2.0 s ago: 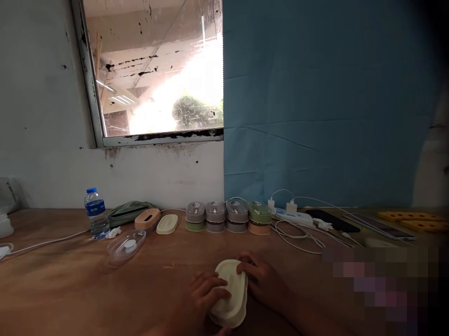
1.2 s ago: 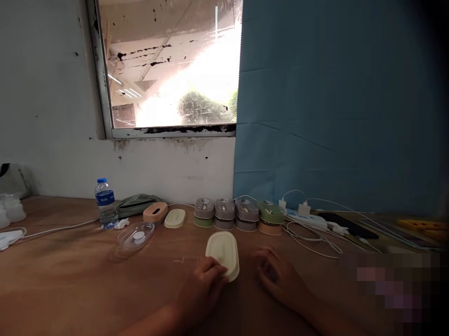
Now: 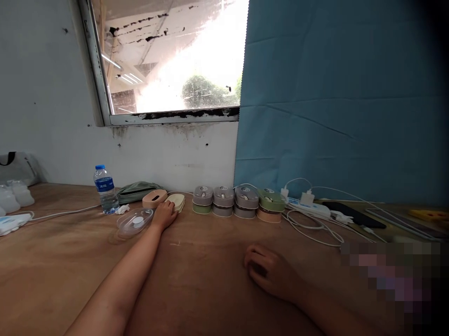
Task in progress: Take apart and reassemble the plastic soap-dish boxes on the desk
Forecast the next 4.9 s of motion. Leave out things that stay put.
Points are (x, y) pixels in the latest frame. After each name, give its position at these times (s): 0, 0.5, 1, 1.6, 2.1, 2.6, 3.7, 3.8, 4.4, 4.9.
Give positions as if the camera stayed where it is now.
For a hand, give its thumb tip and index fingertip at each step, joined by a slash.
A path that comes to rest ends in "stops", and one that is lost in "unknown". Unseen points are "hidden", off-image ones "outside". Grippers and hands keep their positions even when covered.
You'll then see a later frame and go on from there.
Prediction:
clear plastic lid: (203, 192) (203, 192) (204, 192) (214, 246) (223, 261) (234, 270) (193, 231) (192, 232) (132, 211) (139, 218)
grey slotted soap dish shell: (203, 197) (203, 197) (205, 196) (214, 254) (224, 269) (235, 280) stops
cream soap dish tray: hidden hidden hidden (213, 257) (223, 270) (233, 280) stops
left hand: (177, 211)/(175, 208) (174, 214)/(173, 209) (211, 201)/(201, 188) (199, 271)/(200, 241) (203, 299)/(207, 255) (206, 310)/(214, 259) (186, 241)/(188, 237) (184, 247)/(189, 245) (138, 215)/(143, 214) (143, 219)/(147, 217)
right hand: (255, 267)/(249, 271) (256, 268)/(249, 272) (255, 269)/(244, 266) (258, 266)/(245, 257) (255, 275)/(246, 252) (263, 295)/(243, 240) (260, 307)/(239, 247) (260, 307)/(239, 250) stops

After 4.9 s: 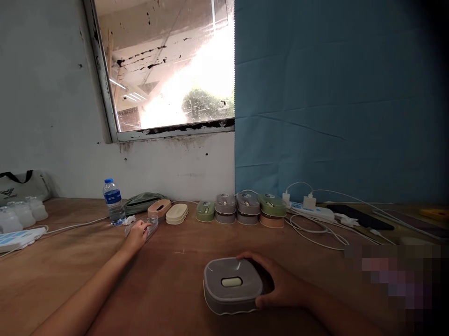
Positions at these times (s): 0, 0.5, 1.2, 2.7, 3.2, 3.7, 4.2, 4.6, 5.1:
grey slotted soap dish shell: (232, 285) (231, 284) (210, 246) (163, 204) (158, 204) stops
cream soap dish tray: (232, 284) (231, 284) (226, 290) (226, 288) (229, 287) (180, 208) (181, 210) (177, 210) (177, 210)
clear plastic lid: (206, 206) (206, 206) (206, 206) (206, 206) (206, 206) (206, 206) (206, 206) (206, 207) (208, 235)
green slotted soap dish shell: (206, 212) (206, 212) (206, 212) (206, 212) (206, 212) (206, 212) (206, 212) (209, 212) (213, 244)
left hand: (148, 228)/(152, 226) (221, 315)/(224, 269) (200, 240)/(201, 248) (166, 205)/(163, 203) (217, 325)/(229, 315) (182, 213)/(181, 214) (180, 214)/(182, 210) (212, 218)/(210, 206) (199, 252)/(202, 236)
right hand: (260, 309)/(240, 259) (262, 317)/(238, 258) (253, 301)/(240, 247) (254, 305)/(237, 262) (251, 299)/(235, 259) (254, 298)/(239, 263) (255, 303)/(239, 265) (255, 304)/(239, 266) (252, 277)/(243, 245)

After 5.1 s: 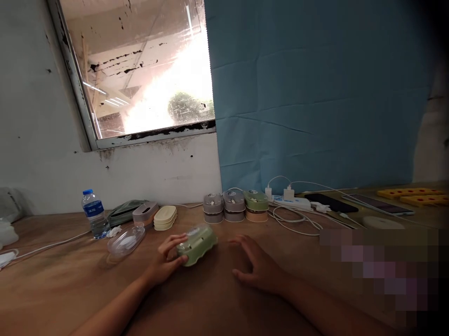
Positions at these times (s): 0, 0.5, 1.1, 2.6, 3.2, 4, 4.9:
clear plastic lid: (195, 237) (205, 266) (187, 246) (124, 239) (117, 237) (122, 237) (122, 237)
green slotted soap dish shell: (197, 245) (208, 280) (207, 280) (208, 280) (208, 280) (209, 270) (189, 245)
cream soap dish tray: (199, 249) (208, 278) (207, 279) (207, 279) (207, 279) (210, 282) (203, 287)
left hand: (185, 256)/(189, 239) (190, 278)/(195, 257) (178, 247)/(176, 232) (127, 236)/(123, 244) (147, 238)/(147, 233) (196, 290)/(202, 273) (175, 239)/(182, 242)
right hand: (237, 274)/(229, 243) (240, 296)/(224, 246) (240, 295)/(222, 245) (240, 295)/(222, 247) (241, 295)/(222, 248) (231, 277)/(220, 248) (231, 300)/(218, 257)

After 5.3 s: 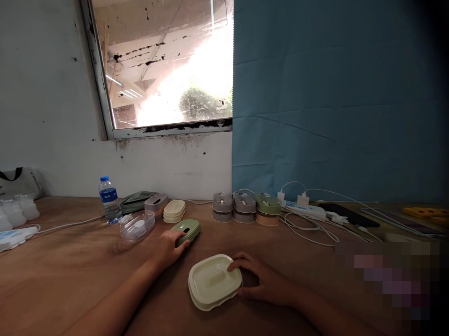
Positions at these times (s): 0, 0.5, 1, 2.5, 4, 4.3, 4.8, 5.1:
green slotted soap dish shell: (185, 231) (163, 230) (161, 229) (159, 232) stops
cream soap dish tray: (215, 281) (215, 282) (215, 280) (179, 205) (175, 205) stops
clear plastic lid: (222, 198) (222, 198) (222, 198) (222, 198) (227, 261) (228, 269) (210, 247) (203, 245)
grey slotted soap dish shell: (222, 203) (222, 203) (222, 203) (222, 203) (227, 271) (229, 280) (231, 288) (231, 289)
cream soap dish tray: hidden hidden hidden hidden (227, 271) (228, 279) (230, 287) (231, 288)
left hand: (189, 241)/(188, 237) (168, 242)/(167, 241) (166, 240)/(166, 235) (182, 206)/(182, 210) (215, 298)/(217, 258) (211, 311)/(216, 263) (196, 236)/(196, 237) (196, 247)/(189, 227)
right hand: (241, 298)/(230, 273) (241, 297)/(230, 272) (241, 295)/(229, 272) (242, 275)/(235, 251) (253, 257)/(253, 248) (249, 286)/(236, 245) (258, 300)/(241, 239) (258, 303)/(240, 242)

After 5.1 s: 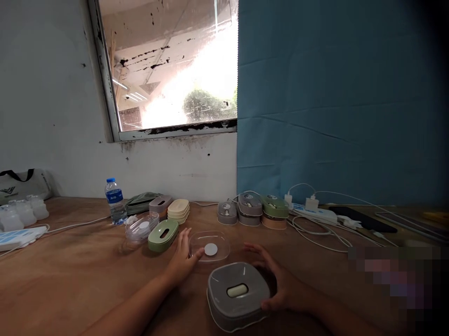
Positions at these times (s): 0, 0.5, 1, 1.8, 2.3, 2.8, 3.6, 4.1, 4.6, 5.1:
clear plastic lid: (208, 247) (184, 221) (145, 223) stops
grey slotted soap dish shell: (238, 294) (238, 292) (238, 292) (255, 277) (245, 268) (222, 246) (168, 225) stops
cream soap dish tray: (237, 292) (237, 291) (238, 291) (252, 276) (246, 281) (248, 275) (252, 267) stops
left hand: (202, 249)/(194, 229) (182, 237)/(189, 233) (145, 225)/(148, 224) (248, 335)/(255, 282) (233, 284)/(233, 271) (206, 241)/(212, 242) (174, 233)/(174, 227) (174, 231)/(173, 228) (173, 234)/(171, 230) (173, 234)/(171, 233)
right hand: (267, 310)/(247, 245) (272, 326)/(244, 252) (275, 318)/(243, 255) (271, 296)/(253, 243) (260, 271)/(250, 243) (266, 271)/(252, 238) (269, 258)/(257, 250) stops

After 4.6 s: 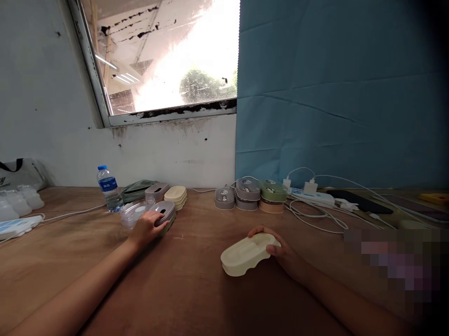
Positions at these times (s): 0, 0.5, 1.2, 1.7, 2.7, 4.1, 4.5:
cream soap dish tray: (248, 254) (247, 253) (248, 253) (248, 253) (235, 232) (181, 192) (175, 190)
left hand: (168, 221)/(167, 217) (168, 221)/(167, 220) (166, 229)/(166, 215) (164, 229)/(166, 217) (221, 255)/(225, 251) (185, 197)/(187, 192) (226, 215)/(224, 195)
right hand: (266, 245)/(253, 235) (264, 245)/(253, 235) (263, 245)/(253, 236) (264, 245)/(253, 235) (265, 235)/(253, 218) (255, 236)/(252, 236) (255, 234)/(253, 235)

